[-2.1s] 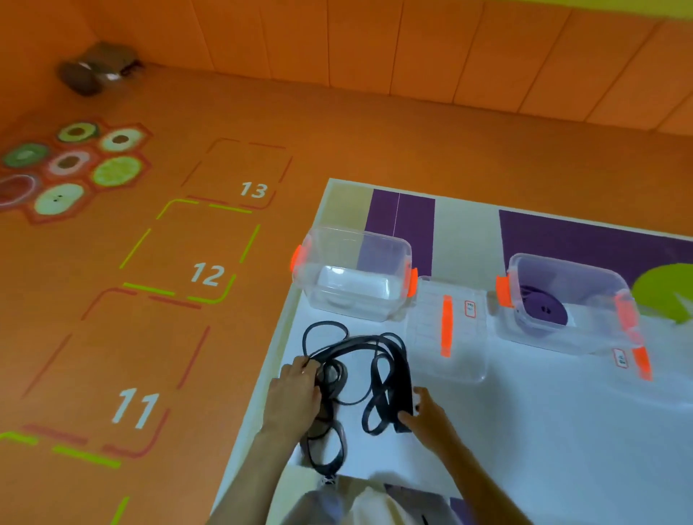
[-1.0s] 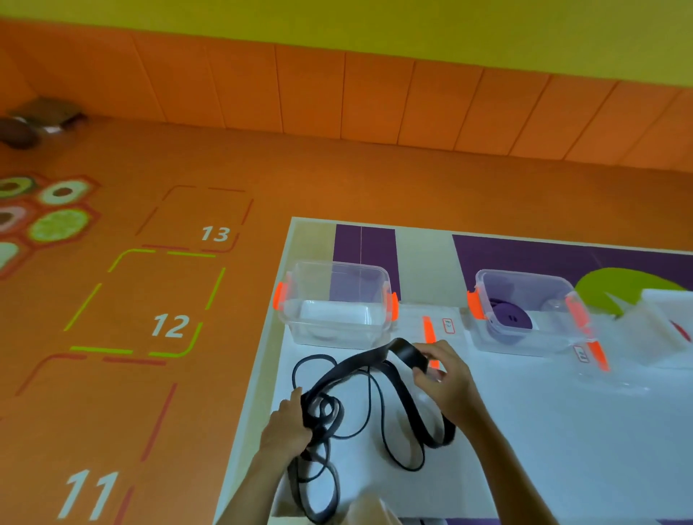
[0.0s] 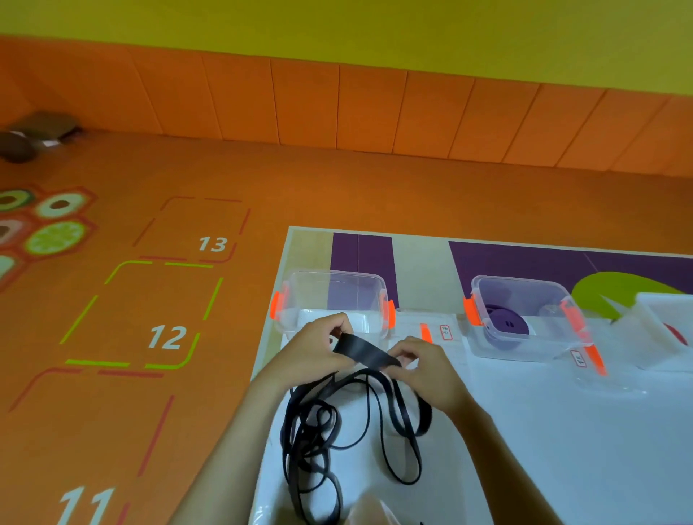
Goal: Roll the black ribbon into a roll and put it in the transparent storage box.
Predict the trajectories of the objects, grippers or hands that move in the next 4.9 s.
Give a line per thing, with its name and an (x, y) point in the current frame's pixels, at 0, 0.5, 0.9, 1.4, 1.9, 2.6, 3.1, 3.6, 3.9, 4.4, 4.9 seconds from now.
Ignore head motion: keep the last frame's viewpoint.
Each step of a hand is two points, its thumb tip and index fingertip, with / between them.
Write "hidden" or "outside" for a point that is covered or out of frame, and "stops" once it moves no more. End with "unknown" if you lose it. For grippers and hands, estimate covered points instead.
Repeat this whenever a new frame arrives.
wide black ribbon: (364, 351) (359, 286) (350, 278) (358, 261) (352, 315) (321, 270) (345, 277) (358, 295) (356, 295) (343, 298) (337, 309)
left hand: (354, 360)/(345, 349) (334, 298)/(316, 299) (316, 295)/(314, 290) (325, 290)/(313, 289) (356, 269)/(374, 277) (341, 287)/(340, 255) (345, 298)/(352, 275) (373, 303)/(367, 277) (364, 305)/(360, 282) (355, 300)/(360, 282) (361, 313)/(353, 291)
right hand: (383, 369)/(386, 365) (397, 304)/(397, 307) (381, 297)/(384, 271) (386, 266)/(386, 249) (339, 199)/(363, 198) (374, 209)/(375, 210) (381, 263)/(372, 243) (387, 280)/(380, 273) (380, 289)/(382, 275) (365, 297)/(359, 303) (352, 304)/(363, 295)

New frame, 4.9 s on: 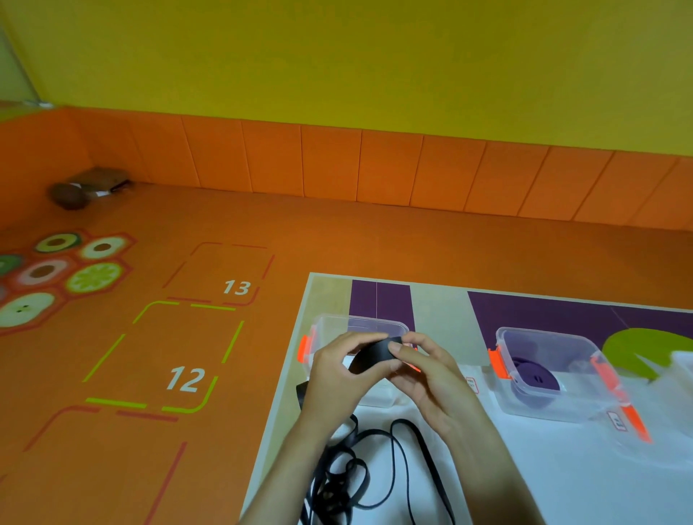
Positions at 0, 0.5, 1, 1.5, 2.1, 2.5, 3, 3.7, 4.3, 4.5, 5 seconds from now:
wide black ribbon: (374, 353) (380, 350) (374, 346) (363, 355) (381, 369) (389, 357) (381, 357) (380, 352) (379, 357) stops
left hand: (396, 358)/(389, 337) (396, 357)/(387, 336) (383, 351)/(382, 333) (385, 353)/(374, 341) (399, 373)/(398, 348) (398, 366)/(394, 346) (396, 363)/(391, 341) (398, 358)/(390, 333) (400, 357)/(394, 339) (398, 360)/(388, 338) (397, 370)/(381, 336)
right hand: (388, 349)/(398, 341) (399, 343)/(409, 340) (396, 342)/(400, 342) (387, 343)/(376, 355) (403, 357)/(394, 364) (404, 352)/(397, 348) (401, 357)/(389, 353) (404, 344)/(390, 345) (396, 347)/(392, 344) (397, 346)/(390, 347) (392, 356)/(397, 350)

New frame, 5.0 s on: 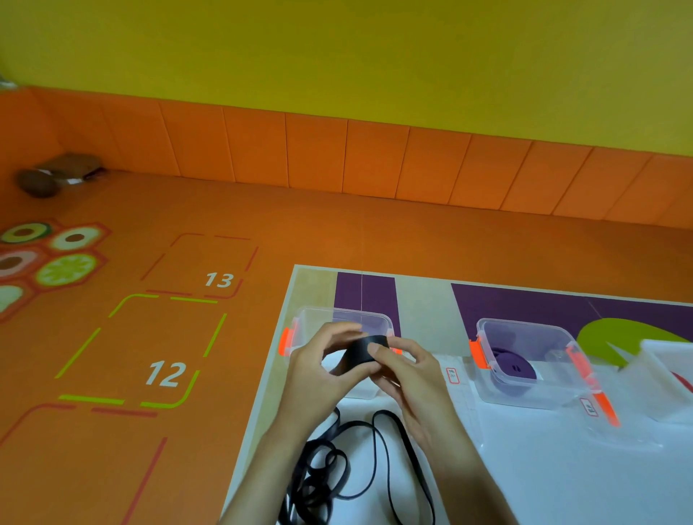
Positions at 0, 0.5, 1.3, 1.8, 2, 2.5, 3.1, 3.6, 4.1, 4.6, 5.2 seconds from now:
left hand: (376, 363)/(360, 328) (369, 355)/(364, 328) (367, 363)/(356, 335) (371, 363)/(360, 341) (371, 368)/(362, 350) (366, 364)/(360, 347) (367, 367)/(361, 343) (375, 364)/(369, 343) (376, 370)/(366, 345) (374, 365)/(365, 342) (373, 364)/(364, 334)
right hand: (371, 348)/(377, 342) (362, 347)/(359, 346) (373, 343)/(365, 345) (373, 350)/(382, 342) (371, 354)/(382, 344) (363, 355)/(377, 353) (366, 356)/(368, 354) (371, 353)/(375, 353) (376, 352)/(378, 357) (378, 347)/(365, 348) (389, 344)/(380, 343)

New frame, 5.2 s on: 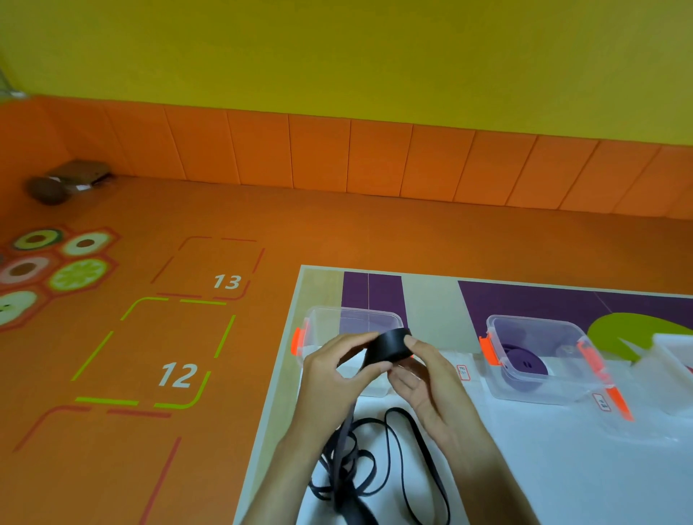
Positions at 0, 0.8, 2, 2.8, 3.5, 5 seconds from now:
wide black ribbon: (387, 346) (377, 350) (382, 346) (373, 352) (382, 346) (379, 342)
right hand: (403, 342)/(393, 341) (389, 347)/(391, 345) (396, 344)/(401, 345) (381, 344)/(381, 351) (383, 350)/(399, 341) (393, 338)/(380, 339)

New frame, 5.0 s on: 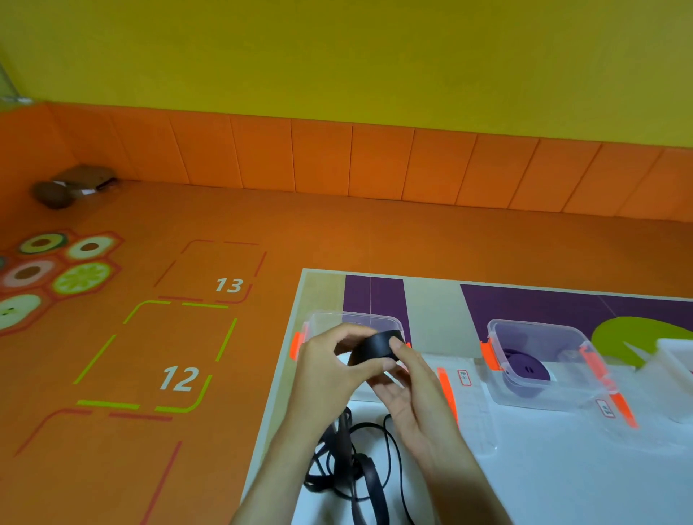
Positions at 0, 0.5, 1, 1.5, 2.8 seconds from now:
right hand: (389, 344)/(377, 345) (375, 349)/(381, 339) (379, 345)/(381, 341) (393, 343)/(386, 346) (392, 347)/(386, 361)

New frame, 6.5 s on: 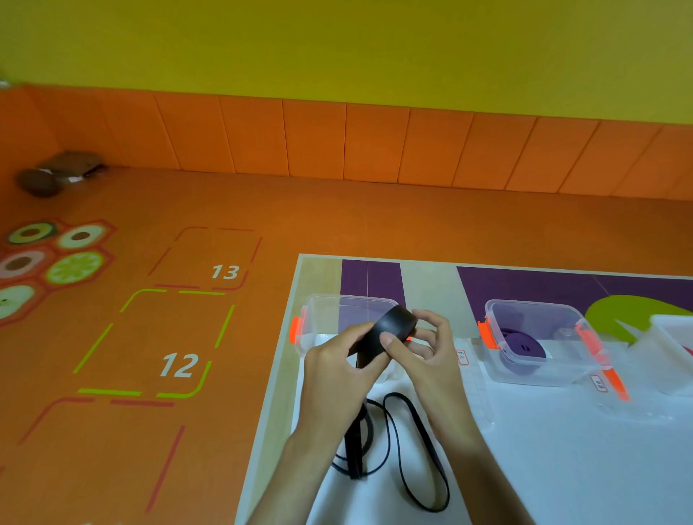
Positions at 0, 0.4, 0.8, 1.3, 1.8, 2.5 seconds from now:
wide black ribbon: (384, 331) (386, 336) (389, 341) (391, 348) (387, 361) (402, 383)

